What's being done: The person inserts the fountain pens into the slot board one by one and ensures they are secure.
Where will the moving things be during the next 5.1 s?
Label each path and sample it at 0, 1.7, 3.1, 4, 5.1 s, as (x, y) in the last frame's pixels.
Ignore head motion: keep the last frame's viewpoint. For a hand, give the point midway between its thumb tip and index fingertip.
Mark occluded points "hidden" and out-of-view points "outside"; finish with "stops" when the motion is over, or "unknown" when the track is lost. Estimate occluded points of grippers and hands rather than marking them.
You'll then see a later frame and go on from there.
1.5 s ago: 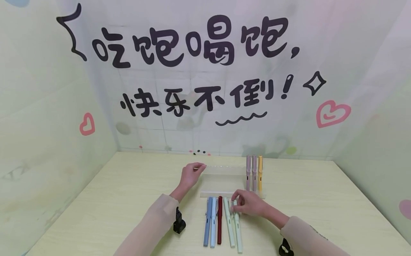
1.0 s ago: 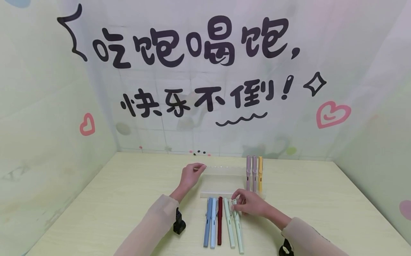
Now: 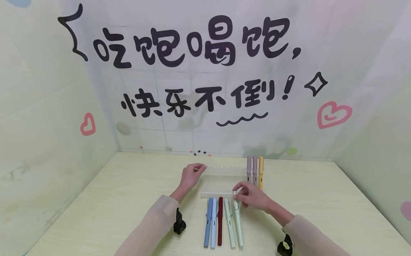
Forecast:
pale green fountain pen: (238, 220) (245, 182) (245, 174) stops
right hand: (228, 195) (239, 161) stops

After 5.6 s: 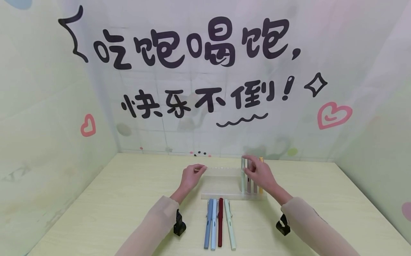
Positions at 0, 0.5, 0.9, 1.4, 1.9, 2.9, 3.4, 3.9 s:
pale green fountain pen: (230, 224) (230, 224) (230, 224) (230, 224) (230, 225) (239, 226) (242, 224) (242, 220)
right hand: (237, 163) (235, 174) (234, 182) (229, 195) (221, 205) (221, 209) (223, 206) (222, 200)

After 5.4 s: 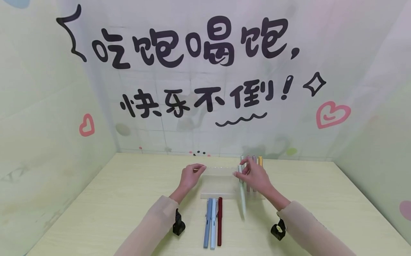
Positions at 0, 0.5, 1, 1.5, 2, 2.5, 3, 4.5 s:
pale green fountain pen: (242, 192) (243, 182) (242, 176) (240, 172) (238, 173) stops
right hand: (231, 169) (234, 162) (235, 156) (234, 155) (231, 156) (230, 160) stops

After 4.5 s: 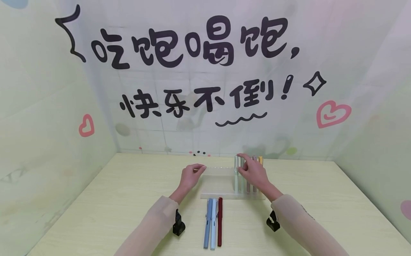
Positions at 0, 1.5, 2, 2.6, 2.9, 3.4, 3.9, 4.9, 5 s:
dark red fountain pen: (220, 222) (220, 222) (220, 222) (220, 222) (220, 222) (220, 224) (223, 226) (229, 224) (228, 222)
right hand: (231, 161) (226, 178) (223, 186) (217, 198) (213, 202) (211, 205) (213, 208) (216, 202) (216, 200)

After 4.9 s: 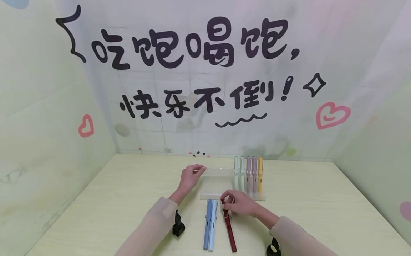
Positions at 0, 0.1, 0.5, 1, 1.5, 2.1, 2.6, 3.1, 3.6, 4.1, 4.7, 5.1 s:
dark red fountain pen: (229, 225) (228, 223) (228, 215) (230, 204) (233, 191) (233, 180) (233, 174) (233, 172) (232, 175) stops
right hand: (216, 203) (216, 201) (217, 193) (220, 183) (224, 171) (226, 161) (228, 156) (228, 157) (226, 160) stops

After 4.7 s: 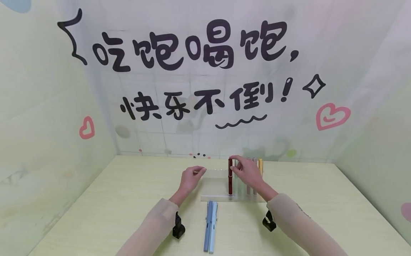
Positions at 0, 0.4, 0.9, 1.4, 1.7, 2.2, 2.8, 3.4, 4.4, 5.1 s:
right hand: (224, 162) (225, 162) (225, 162) (225, 162) (225, 169) (224, 179) (221, 190) (216, 200) (207, 207) (208, 211)

